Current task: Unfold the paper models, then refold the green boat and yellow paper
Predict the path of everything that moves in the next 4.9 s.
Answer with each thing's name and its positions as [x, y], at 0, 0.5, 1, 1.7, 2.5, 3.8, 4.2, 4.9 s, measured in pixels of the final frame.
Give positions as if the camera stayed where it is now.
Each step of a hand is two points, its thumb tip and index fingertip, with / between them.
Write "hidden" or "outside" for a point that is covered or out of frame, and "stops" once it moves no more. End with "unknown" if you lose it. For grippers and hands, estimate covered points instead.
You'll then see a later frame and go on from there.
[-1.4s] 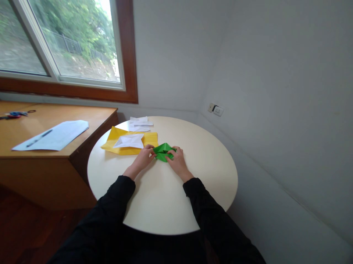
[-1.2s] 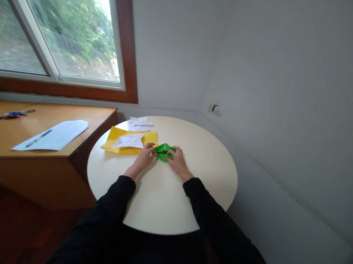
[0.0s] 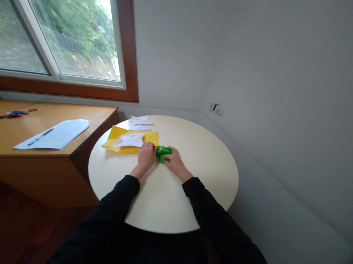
left hand: [155, 147]/[156, 150] [152, 145]/[152, 147] [144, 142]/[145, 143] [146, 143]/[146, 143] [148, 143]/[147, 144] [148, 143]/[147, 144] [144, 143]/[144, 143] [147, 142]/[145, 145]
right hand: [164, 159]/[162, 161] [164, 160]/[160, 162] [168, 157]/[165, 153] [173, 153]/[173, 144] [174, 152]/[173, 153] [181, 147]/[180, 148] [186, 145]/[185, 147] [187, 145]/[187, 147]

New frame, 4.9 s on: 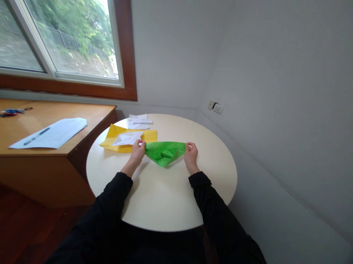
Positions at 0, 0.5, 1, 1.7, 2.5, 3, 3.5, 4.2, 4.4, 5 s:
green origami paper: [164, 153] [161, 155] [160, 150] [160, 149] [164, 138] [165, 146] [166, 149] [160, 143] stops
left hand: [145, 140]/[143, 143] [146, 142]/[143, 145] [143, 141]/[142, 141] [141, 139]/[140, 140] [138, 140]/[137, 140] [145, 137]/[148, 141] [152, 151]/[154, 145] [150, 148]/[149, 142] stops
right hand: [186, 143]/[186, 145] [185, 143]/[185, 143] [166, 152]/[168, 140] [176, 151]/[179, 139] [183, 146]/[187, 141] [181, 145]/[183, 140] [182, 144]/[190, 138] [180, 145]/[184, 145] [158, 157]/[162, 159] [155, 164]/[160, 161]

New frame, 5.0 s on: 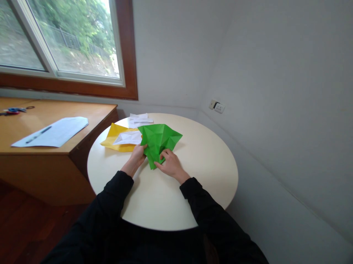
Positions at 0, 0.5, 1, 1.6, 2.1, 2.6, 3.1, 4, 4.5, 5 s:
green origami paper: [159, 142] [161, 142] [153, 133] [154, 131] [156, 133] [155, 138] [158, 140] [167, 137] [167, 137] [172, 142]
right hand: [156, 163]/[160, 160] [161, 161]/[161, 160] [171, 149]/[170, 151] [178, 143]/[179, 146] [179, 145]/[180, 147] [175, 146]/[177, 147] [178, 144]/[177, 145] [196, 145]/[195, 142] [197, 145]/[195, 142] [198, 142]/[197, 140]

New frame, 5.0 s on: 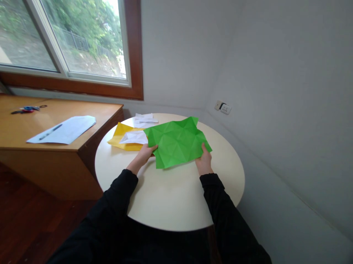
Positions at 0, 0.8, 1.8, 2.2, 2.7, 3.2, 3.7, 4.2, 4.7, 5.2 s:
green origami paper: [178, 142] [144, 121] [115, 97] [125, 95] [139, 128] [140, 135] stops
creased white paper square: [135, 137] [135, 137] [129, 134] [139, 132] [174, 115] [147, 99] [148, 104] [155, 112] [156, 115] [156, 116]
left hand: [159, 146]/[159, 143] [126, 115]/[124, 105] [101, 98]/[103, 89] [108, 98]/[110, 88] [120, 127]/[123, 123] [122, 127]/[123, 121] [138, 115]/[139, 117] [147, 120]/[144, 124] [149, 124]/[148, 129] [150, 125]/[148, 131]
right hand: [204, 143]/[202, 142] [172, 131]/[177, 123] [139, 142]/[139, 137] [153, 136]/[151, 136] [188, 118]/[187, 118] [160, 116]/[157, 116] [156, 117]/[155, 119] [159, 122]/[159, 127] [162, 124]/[162, 129] [162, 125]/[164, 131]

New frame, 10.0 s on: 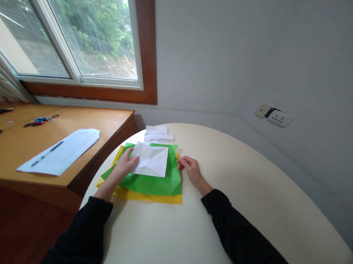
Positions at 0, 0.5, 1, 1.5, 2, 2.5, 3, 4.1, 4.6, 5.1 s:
creased white paper square: [150, 159] [153, 168] [146, 169] stops
left hand: [140, 156]/[137, 149] [151, 160]/[149, 146] [159, 172]/[157, 160] [157, 170]/[152, 158] [157, 170]/[152, 166] [146, 172]/[150, 166] [147, 172]/[150, 169] [151, 196]/[152, 200] [152, 223]/[148, 237] [162, 231]/[158, 243]
right hand: [178, 158]/[178, 164] [179, 158]/[178, 164] [179, 159]/[178, 165] [188, 166]/[186, 172] [203, 176]/[200, 182] [203, 177]/[200, 183] [203, 177]/[200, 183] [204, 195]/[214, 200] [218, 228]/[216, 231] [214, 227]/[226, 243]

